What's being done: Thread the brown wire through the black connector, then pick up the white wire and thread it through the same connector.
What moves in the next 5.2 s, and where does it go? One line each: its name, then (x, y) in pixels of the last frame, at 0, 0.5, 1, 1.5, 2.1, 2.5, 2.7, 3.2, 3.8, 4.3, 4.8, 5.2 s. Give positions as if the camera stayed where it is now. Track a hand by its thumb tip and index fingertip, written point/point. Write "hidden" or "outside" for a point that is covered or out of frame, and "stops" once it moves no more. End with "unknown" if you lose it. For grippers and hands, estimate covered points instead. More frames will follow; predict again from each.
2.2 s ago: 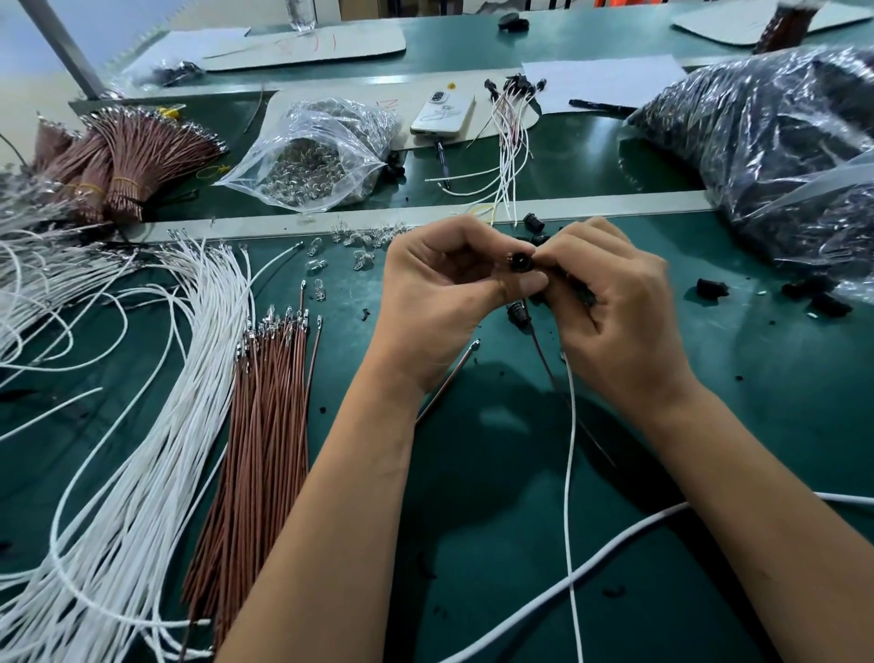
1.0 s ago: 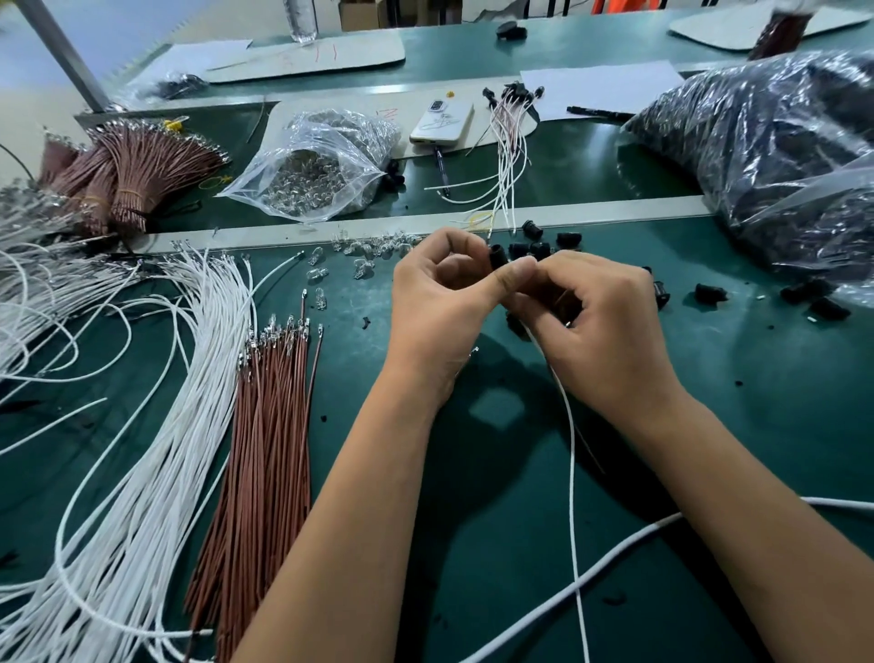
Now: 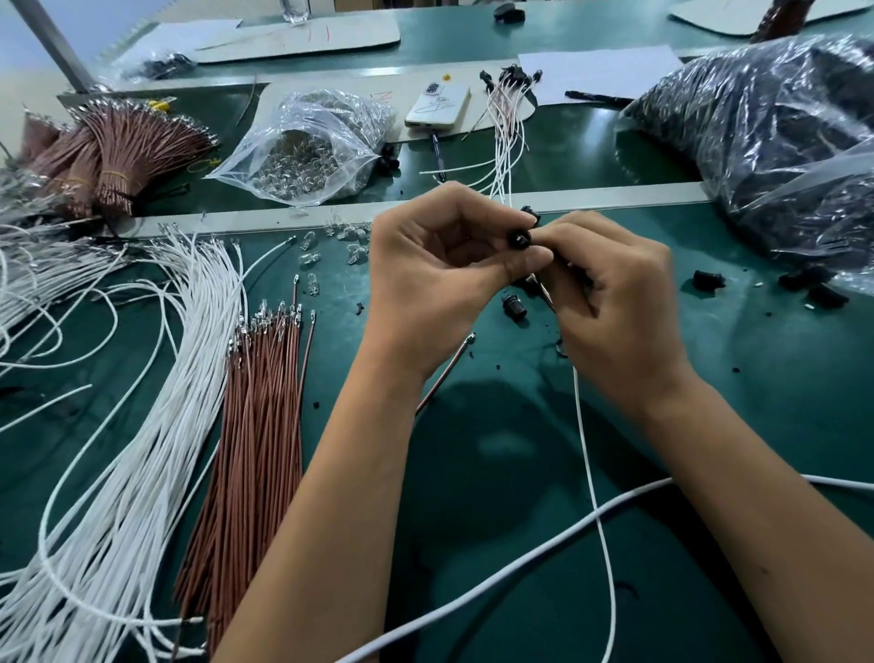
small black connector: (519, 239) (521, 239) (521, 243) (527, 248) (518, 249) (524, 252) (522, 254) (524, 259) (526, 257) (527, 256) (527, 260) (485, 225)
thin white wire: (583, 444) (581, 447) (581, 446) (585, 464) (590, 463) (597, 453) (599, 453) (598, 452) (599, 451) (606, 456) (610, 462) (628, 457)
left hand: (547, 270)/(526, 224) (551, 267)/(525, 233) (555, 270)/(522, 240) (557, 275)/(531, 236) (550, 277)/(517, 249) (550, 282)/(537, 228) (544, 280)/(535, 228) (545, 286)/(533, 239) (547, 281)/(535, 243) (556, 283)/(540, 250) (552, 286)/(539, 252) (520, 241)/(492, 235)
right hand: (540, 251)/(520, 252) (531, 254)/(524, 278) (534, 252)/(522, 264) (541, 257)/(513, 257) (537, 263)/(529, 280) (543, 253)/(536, 247) (543, 251)/(537, 246) (539, 258)/(530, 250) (536, 258)/(525, 269) (535, 265)/(529, 263) (533, 262)/(526, 275) (518, 271)/(526, 256)

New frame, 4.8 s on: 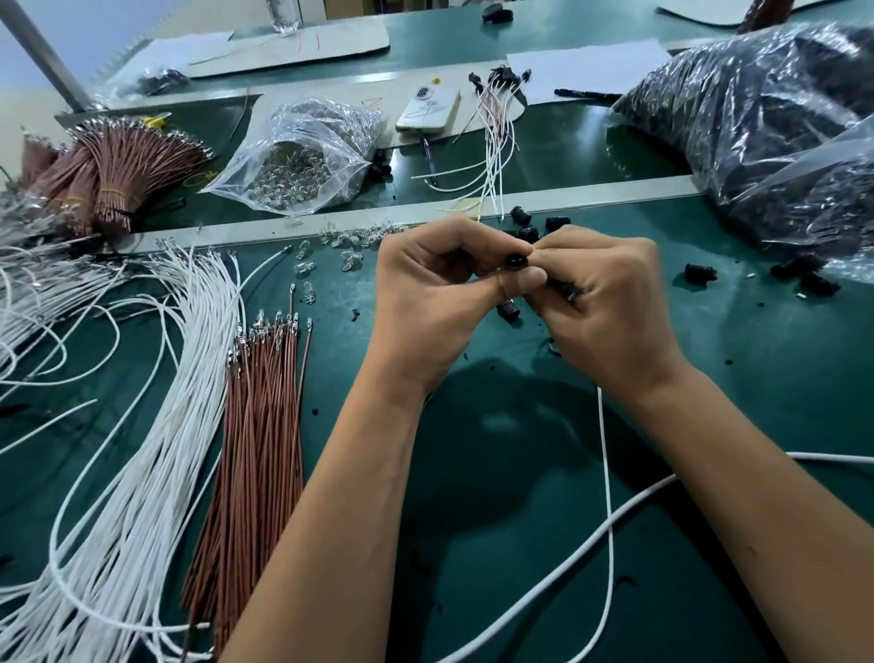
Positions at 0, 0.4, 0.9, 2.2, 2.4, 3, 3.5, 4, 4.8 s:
small black connector: (515, 261) (472, 228) (464, 238) (507, 252) (500, 245) (495, 248) (502, 259) (505, 262) (510, 261)
thin white wire: (605, 458) (622, 452) (628, 446) (634, 454) (639, 452) (713, 534) (666, 457) (766, 620) (763, 627)
left hand: (540, 286)/(526, 253) (507, 243)/(480, 238) (492, 243)/(494, 232) (549, 265)/(510, 247) (545, 273)/(503, 254) (518, 275)/(495, 254) (524, 289)/(507, 251) (526, 291)/(508, 256) (533, 286)/(513, 247)
right hand: (522, 263)/(517, 275) (507, 272)/(515, 257) (509, 268)/(515, 267) (536, 239)/(523, 261) (525, 251)/(519, 268) (518, 273)/(510, 269) (530, 247)/(518, 254) (533, 265)/(512, 264) (529, 265)/(512, 284)

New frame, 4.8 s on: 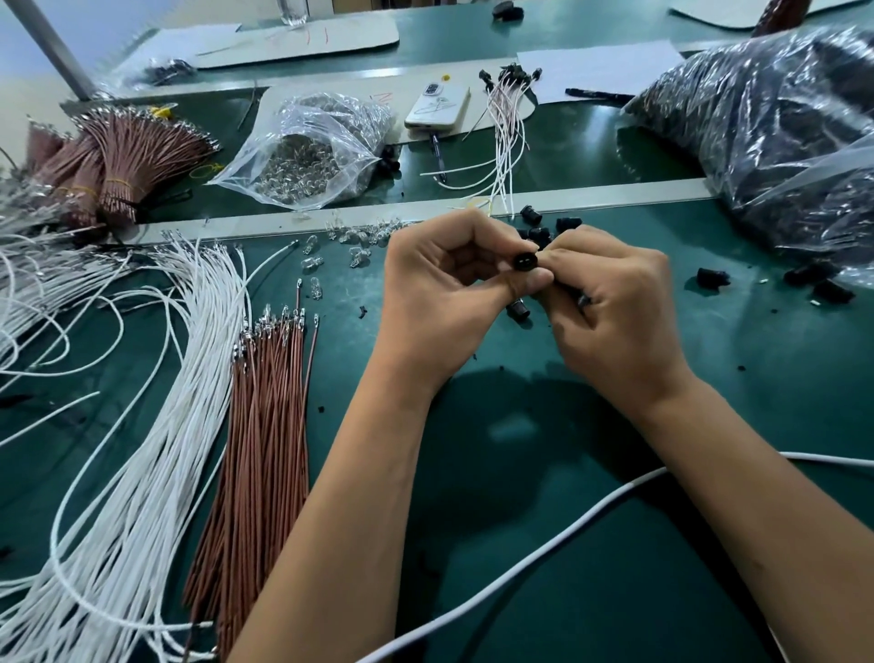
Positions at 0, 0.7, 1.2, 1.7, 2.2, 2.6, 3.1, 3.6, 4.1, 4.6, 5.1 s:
small black connector: (524, 261) (430, 204) (217, 184) (436, 238) (482, 264) (478, 261) (486, 273) (494, 273) (505, 283) (511, 269) (519, 276)
brown wire: hidden (528, 346) (332, 350) (449, 367) (460, 377) (458, 374) (449, 377) (445, 385) (409, 413) (411, 407) (417, 421)
thin white wire: (777, 640) (587, 417) (392, 440) (505, 482) (520, 498) (518, 497) (508, 495) (502, 499) (477, 522) stops
tiny clear bulb: hidden hidden hidden hidden (507, 255) (493, 262) (500, 268) (508, 266) (513, 277) (524, 261) (523, 268)
left hand: (546, 287)/(529, 247) (450, 219)/(440, 213) (227, 201)/(251, 185) (455, 265)/(437, 236) (493, 290)/(484, 268) (491, 284)/(481, 268) (498, 289)/(485, 274) (498, 286)/(486, 277) (508, 298)/(510, 271) (515, 286)/(501, 271) (522, 299)/(508, 285)
right hand: (541, 265)/(524, 284) (447, 253)/(464, 274) (321, 256)/(319, 266) (455, 237)/(468, 252) (517, 246)/(522, 244) (506, 256)/(505, 252) (510, 271)/(509, 273) (513, 271)/(517, 274) (515, 275)/(525, 287) (532, 253)/(519, 263) (522, 259)/(534, 279)

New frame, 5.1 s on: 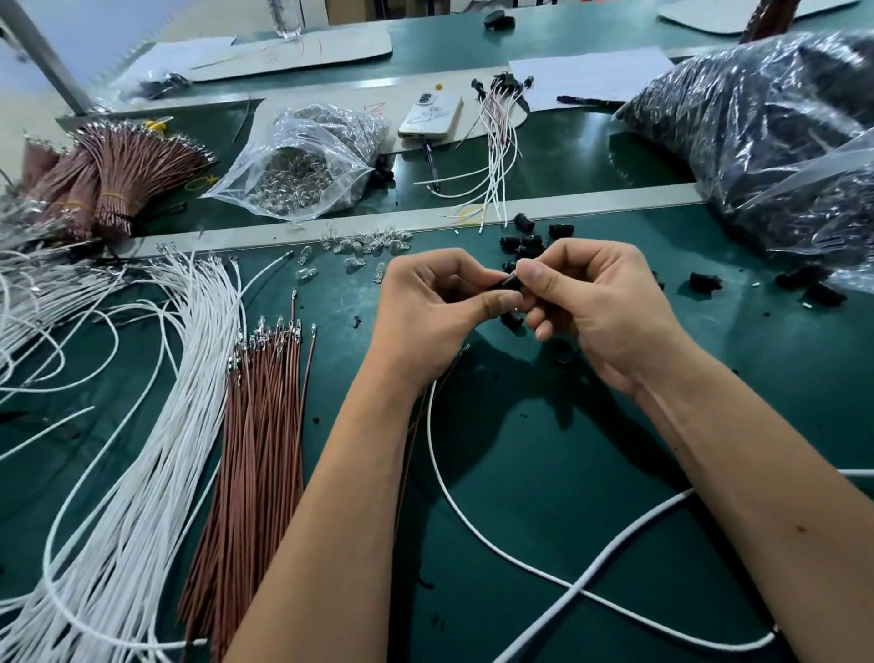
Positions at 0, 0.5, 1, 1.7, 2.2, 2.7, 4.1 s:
small black connector: (511, 284) (510, 284) (518, 290) (515, 287) (518, 269) (524, 259) (522, 4)
brown wire: (412, 431) (416, 433) (413, 419) (414, 417) (424, 404) (452, 417) (533, 145)
thin white wire: (472, 528) (470, 526) (467, 530) (466, 528) (471, 520) (480, 511) (538, 251)
left hand: (515, 307)/(501, 293) (515, 302)/(500, 292) (518, 308)/(504, 294) (514, 309)/(500, 295) (519, 293)/(502, 285) (534, 282)/(503, 285) (474, 114)/(501, 162)
right hand: (514, 267)/(526, 287) (515, 268)/(530, 293) (524, 269)/(550, 301) (521, 268)/(548, 302) (527, 252)/(519, 258) (531, 245)/(529, 253) (509, 88)/(503, 94)

